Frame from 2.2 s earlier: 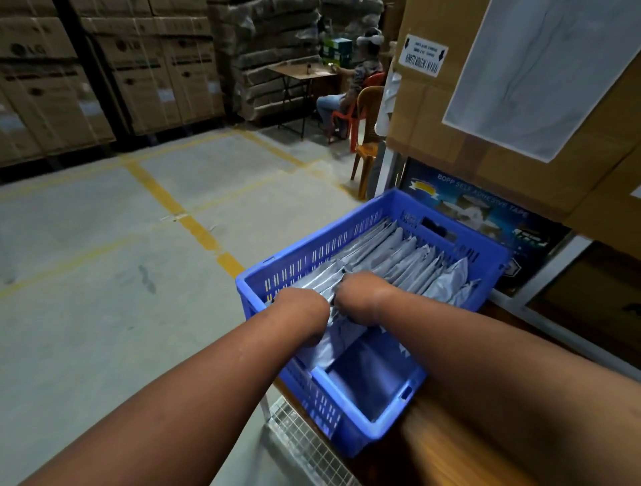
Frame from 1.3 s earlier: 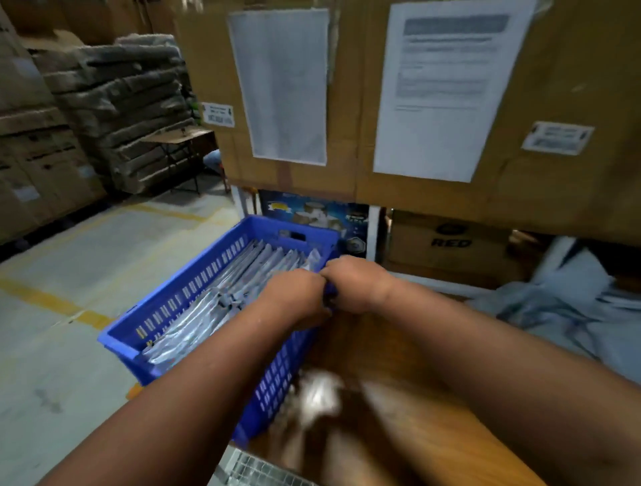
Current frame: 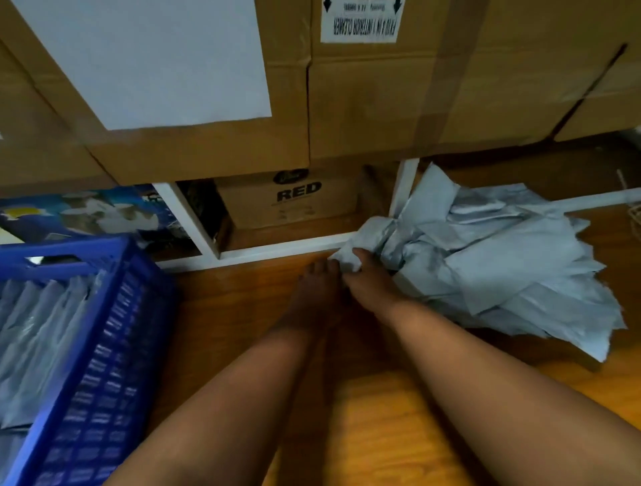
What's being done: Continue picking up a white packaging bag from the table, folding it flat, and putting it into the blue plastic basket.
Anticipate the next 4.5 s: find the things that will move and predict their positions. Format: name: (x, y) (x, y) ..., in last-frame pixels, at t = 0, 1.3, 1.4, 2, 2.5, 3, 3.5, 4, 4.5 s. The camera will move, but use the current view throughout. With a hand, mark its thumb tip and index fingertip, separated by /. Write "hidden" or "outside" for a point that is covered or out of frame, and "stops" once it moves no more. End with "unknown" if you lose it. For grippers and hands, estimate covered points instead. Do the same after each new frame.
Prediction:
white packaging bag: (365, 243) (419, 464) (412, 480) outside outside outside outside outside outside
left hand: (349, 291)/(335, 262) (360, 451)/(337, 449) (357, 471)/(334, 480) (332, 476)/(316, 426) outside/(320, 433) outside/(320, 430) outside/(324, 433) outside/(354, 428) (369, 480)/(352, 422)
right hand: (337, 267)/(348, 252) (404, 408)/(390, 399) (394, 420)/(376, 405) (344, 476)/(340, 438) (341, 482)/(334, 428) (339, 478)/(333, 423) (344, 483)/(338, 425) (373, 477)/(363, 425) (371, 473)/(361, 420)

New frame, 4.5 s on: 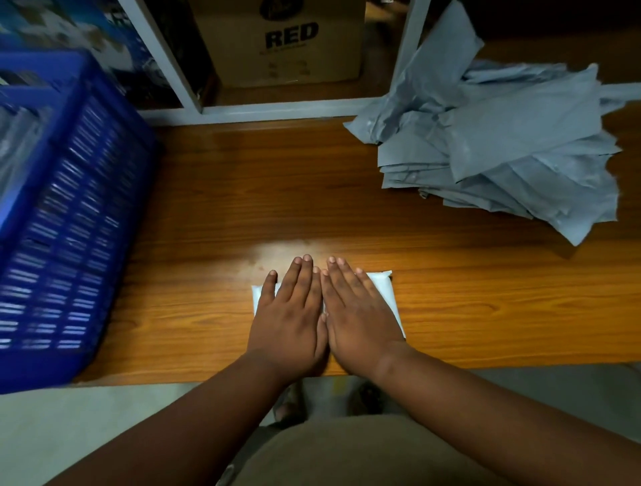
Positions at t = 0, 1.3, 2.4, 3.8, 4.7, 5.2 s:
white packaging bag: (327, 311) (327, 312) (319, 315) outside outside outside
left hand: (323, 313)/(316, 270) (344, 309)/(336, 265) (308, 335)/(287, 278) outside outside outside
right hand: (326, 309)/(325, 269) (348, 301)/(348, 261) (333, 313)/(338, 262) outside outside outside

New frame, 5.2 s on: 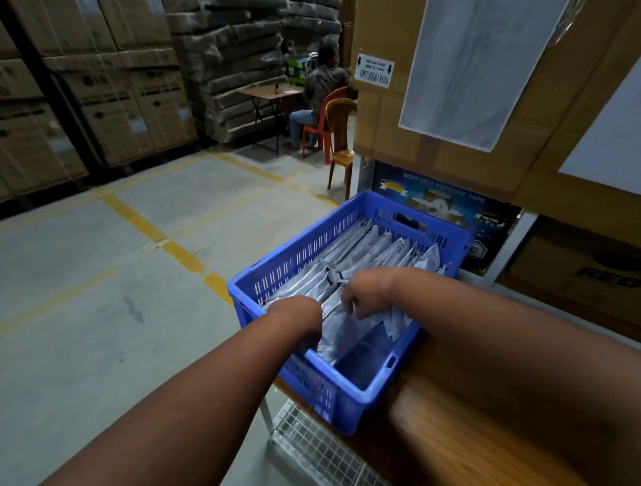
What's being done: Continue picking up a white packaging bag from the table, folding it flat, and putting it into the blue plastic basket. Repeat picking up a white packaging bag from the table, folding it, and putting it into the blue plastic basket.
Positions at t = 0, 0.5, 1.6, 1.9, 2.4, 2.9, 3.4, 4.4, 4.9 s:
white packaging bag: (346, 329) (327, 321) hidden hidden hidden hidden hidden hidden hidden
left hand: (313, 348)/(303, 332) (273, 289)/(281, 260) (405, 288)/(393, 217) (593, 378)/(588, 285) outside outside outside outside/(563, 480) outside/(548, 450)
right hand: (362, 315)/(352, 314) (356, 353)/(331, 348) (393, 301)/(389, 256) (589, 378)/(603, 316) outside outside outside outside outside/(559, 452)

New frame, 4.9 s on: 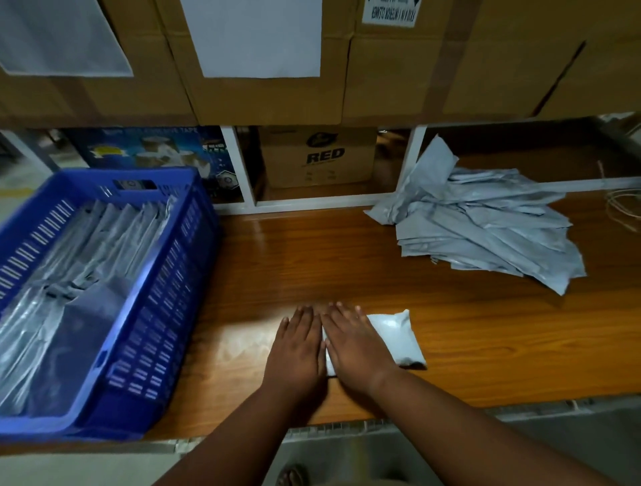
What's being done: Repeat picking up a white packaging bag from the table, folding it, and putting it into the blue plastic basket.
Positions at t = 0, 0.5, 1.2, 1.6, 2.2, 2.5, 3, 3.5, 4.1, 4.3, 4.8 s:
white packaging bag: (356, 343) (353, 342) (359, 339) (358, 342) (358, 343) (358, 345) (356, 344) (359, 344) (299, 325) (236, 288) (13, 322)
left hand: (323, 340)/(318, 313) (322, 341)/(315, 310) (350, 330)/(338, 304) (351, 334)/(342, 307) (352, 334)/(342, 306) (370, 328)/(358, 311) (369, 327)/(360, 303) (370, 338)/(355, 309) (287, 321)/(284, 304) (210, 288)/(206, 264) outside
right hand: (327, 337)/(323, 309) (325, 337)/(324, 306) (342, 333)/(342, 299) (354, 332)/(351, 305) (356, 332)/(351, 304) (374, 324)/(369, 300) (376, 325)/(371, 300) (374, 327)/(369, 301) (316, 318)/(313, 307) (258, 274)/(255, 266) (49, 253)/(30, 243)

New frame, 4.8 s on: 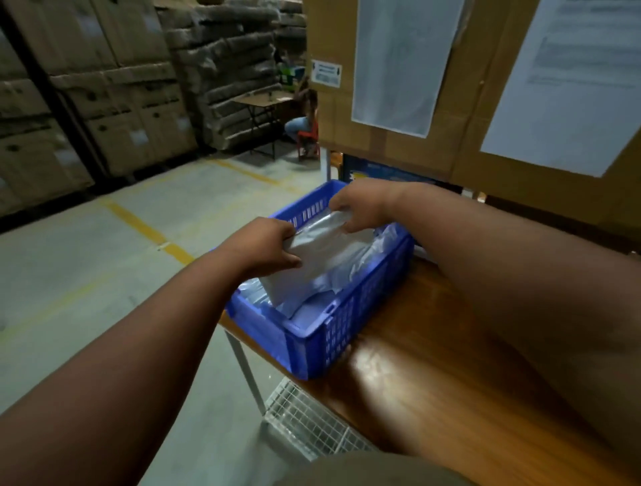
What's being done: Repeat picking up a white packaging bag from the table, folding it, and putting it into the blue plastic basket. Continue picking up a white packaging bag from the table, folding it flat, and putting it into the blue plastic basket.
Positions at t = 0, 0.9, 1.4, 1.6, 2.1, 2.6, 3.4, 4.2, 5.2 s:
white packaging bag: (316, 259) (305, 282) (311, 287) (302, 287) (295, 288) (302, 285) hidden hidden hidden
white packaging bag: outside outside outside outside outside outside outside outside (581, 375)
white packaging bag: hidden hidden hidden hidden hidden hidden outside outside (597, 361)
left hand: (301, 260)/(287, 249) (292, 305)/(272, 292) (289, 303)/(291, 302) (273, 306)/(271, 305) (272, 325)/(269, 319) (290, 300)/(302, 304) (551, 379)/(550, 336) outside/(625, 331) (521, 401)/(522, 351)
right hand: (343, 230)/(336, 219) (319, 269)/(318, 264) (327, 283)/(319, 284) (328, 293)/(314, 297) (322, 296)/(310, 299) (327, 280)/(313, 286) (559, 376)/(566, 356) outside (569, 397)/(568, 371)

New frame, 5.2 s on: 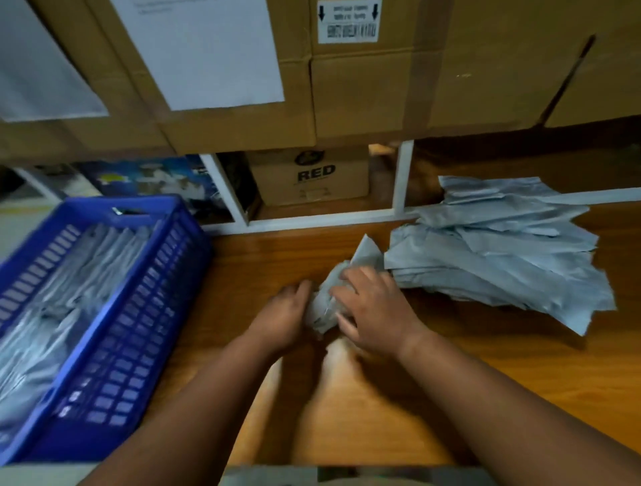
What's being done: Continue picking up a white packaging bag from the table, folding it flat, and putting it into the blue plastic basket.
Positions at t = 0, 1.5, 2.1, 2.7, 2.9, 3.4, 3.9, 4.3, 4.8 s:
white packaging bag: (335, 296) (298, 396) (295, 394) (294, 383) (296, 381) (298, 389) (307, 389) stops
white packaging bag: (359, 266) (328, 277) stops
left hand: (320, 335)/(311, 289) (299, 414)/(287, 351) (281, 391)/(277, 348) (288, 394)/(283, 352) (289, 394)/(285, 352) (288, 391)/(286, 351) (306, 383)/(302, 347) (306, 382)/(302, 346) (308, 379)/(305, 343)
right hand: (339, 316)/(335, 292) (352, 356)/(357, 348) (291, 378)/(290, 355) (290, 376)/(296, 345) (292, 376)/(296, 345) (291, 373)/(292, 344) (313, 379)/(310, 348) (313, 378)/(312, 345) (312, 374)/(311, 341)

